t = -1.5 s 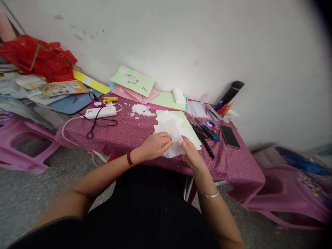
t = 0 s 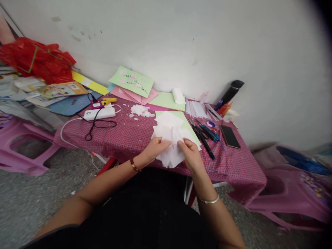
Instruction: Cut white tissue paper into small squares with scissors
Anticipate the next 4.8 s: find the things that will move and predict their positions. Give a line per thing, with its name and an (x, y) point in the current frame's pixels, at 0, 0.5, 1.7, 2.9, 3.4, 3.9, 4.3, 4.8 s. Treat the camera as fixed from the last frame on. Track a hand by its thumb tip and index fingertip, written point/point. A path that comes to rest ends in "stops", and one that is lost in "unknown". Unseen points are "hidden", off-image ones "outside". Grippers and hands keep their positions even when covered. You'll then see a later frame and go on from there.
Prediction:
left hand: (172, 143)/(169, 147) (171, 146)/(174, 142) (172, 146)/(172, 148) (170, 146)/(169, 149) (168, 146)/(167, 148) (165, 148)/(166, 149) (169, 151)/(170, 152) (172, 150)/(169, 154)

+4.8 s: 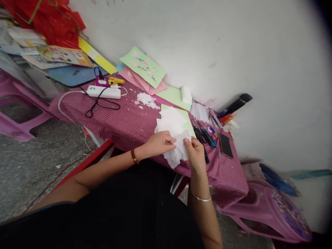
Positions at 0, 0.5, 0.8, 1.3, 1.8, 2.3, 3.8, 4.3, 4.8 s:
large white tissue sheet: (178, 149) (179, 150) (181, 151) (193, 146) (191, 149) (188, 147) (179, 148) (181, 153) (185, 154)
ragged white tissue piece: hidden hidden hidden (144, 103) (131, 111) stops
left hand: (174, 146)/(170, 149) (174, 147)/(170, 150) (173, 147)/(170, 150) (136, 102)/(136, 104) unknown
right hand: (185, 139)/(183, 146) (187, 139)/(187, 146) (189, 139)/(189, 146) (203, 138)/(201, 142) (197, 143)/(193, 143) (195, 144)/(191, 149) (209, 144)/(207, 150) (197, 147)/(196, 150) (194, 151)/(195, 154)

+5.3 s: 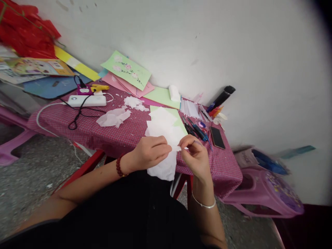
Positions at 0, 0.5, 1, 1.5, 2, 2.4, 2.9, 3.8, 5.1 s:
large white tissue sheet: (165, 163) (166, 158) (168, 144) (161, 149) (152, 165) (152, 165) (159, 168) (162, 145) (155, 164)
left hand: (167, 150)/(169, 152) (166, 149)/(167, 151) (151, 142)/(151, 141) (156, 147)/(159, 145) (164, 154)/(158, 160) (164, 153)/(162, 154) (160, 151)/(161, 153) (148, 141)/(153, 142) (156, 155)/(155, 157)
right hand: (181, 148)/(183, 150) (177, 145)/(178, 152) (197, 138)/(198, 146) (180, 143)/(181, 149) (166, 154)/(166, 155) (166, 152)/(167, 157) (170, 147)/(170, 151) (173, 145)/(175, 153) (163, 150)/(162, 153)

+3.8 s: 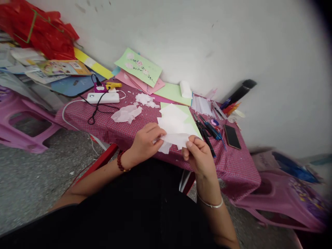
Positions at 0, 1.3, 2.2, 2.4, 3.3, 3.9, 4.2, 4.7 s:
large white tissue sheet: (174, 141) (167, 160) (156, 143) (159, 141) (176, 116) (184, 114) (181, 102) (167, 101)
left hand: (160, 137)/(165, 138) (168, 151)/(168, 153) (154, 143)/(156, 142) (154, 139)/(153, 142) (169, 107)/(167, 108) (173, 113)/(179, 115) (172, 90)/(172, 91) (159, 93)/(158, 93)
right hand: (187, 142)/(189, 150) (176, 146)/(175, 150) (168, 140)/(170, 139) (170, 140)/(172, 137) (189, 113)/(191, 113) (190, 111)/(193, 110) (195, 101)/(197, 101) (184, 112)/(184, 111)

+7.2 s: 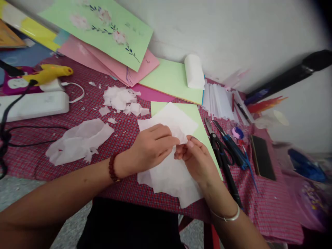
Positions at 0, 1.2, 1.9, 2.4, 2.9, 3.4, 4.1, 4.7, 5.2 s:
large white tissue sheet: (170, 163) (171, 168) (171, 170) stops
left hand: (170, 143)/(176, 146) (172, 145)/(174, 142) (174, 147)/(176, 150) (173, 151)/(173, 154) (173, 151)/(173, 156) (173, 152)/(173, 155) (173, 152)/(173, 154) stops
right hand: (185, 141)/(182, 148) (179, 147)/(180, 149) (178, 147)/(180, 148) (176, 149)/(178, 152) (174, 151)/(177, 153) (174, 151)/(177, 152) (175, 151)/(177, 153) stops

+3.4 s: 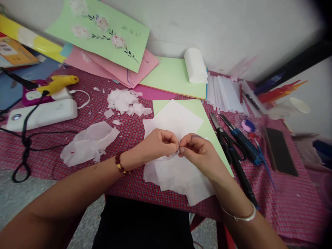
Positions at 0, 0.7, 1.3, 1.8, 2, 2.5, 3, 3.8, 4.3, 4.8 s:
right hand: (178, 148)/(181, 149) (179, 148)/(181, 149) (179, 147)/(182, 149) (181, 146)/(182, 149) (181, 146)/(182, 147) (181, 144)/(183, 147) (182, 145)/(183, 149) (182, 144)/(183, 147) (184, 143)/(185, 146) (182, 148)/(184, 152)

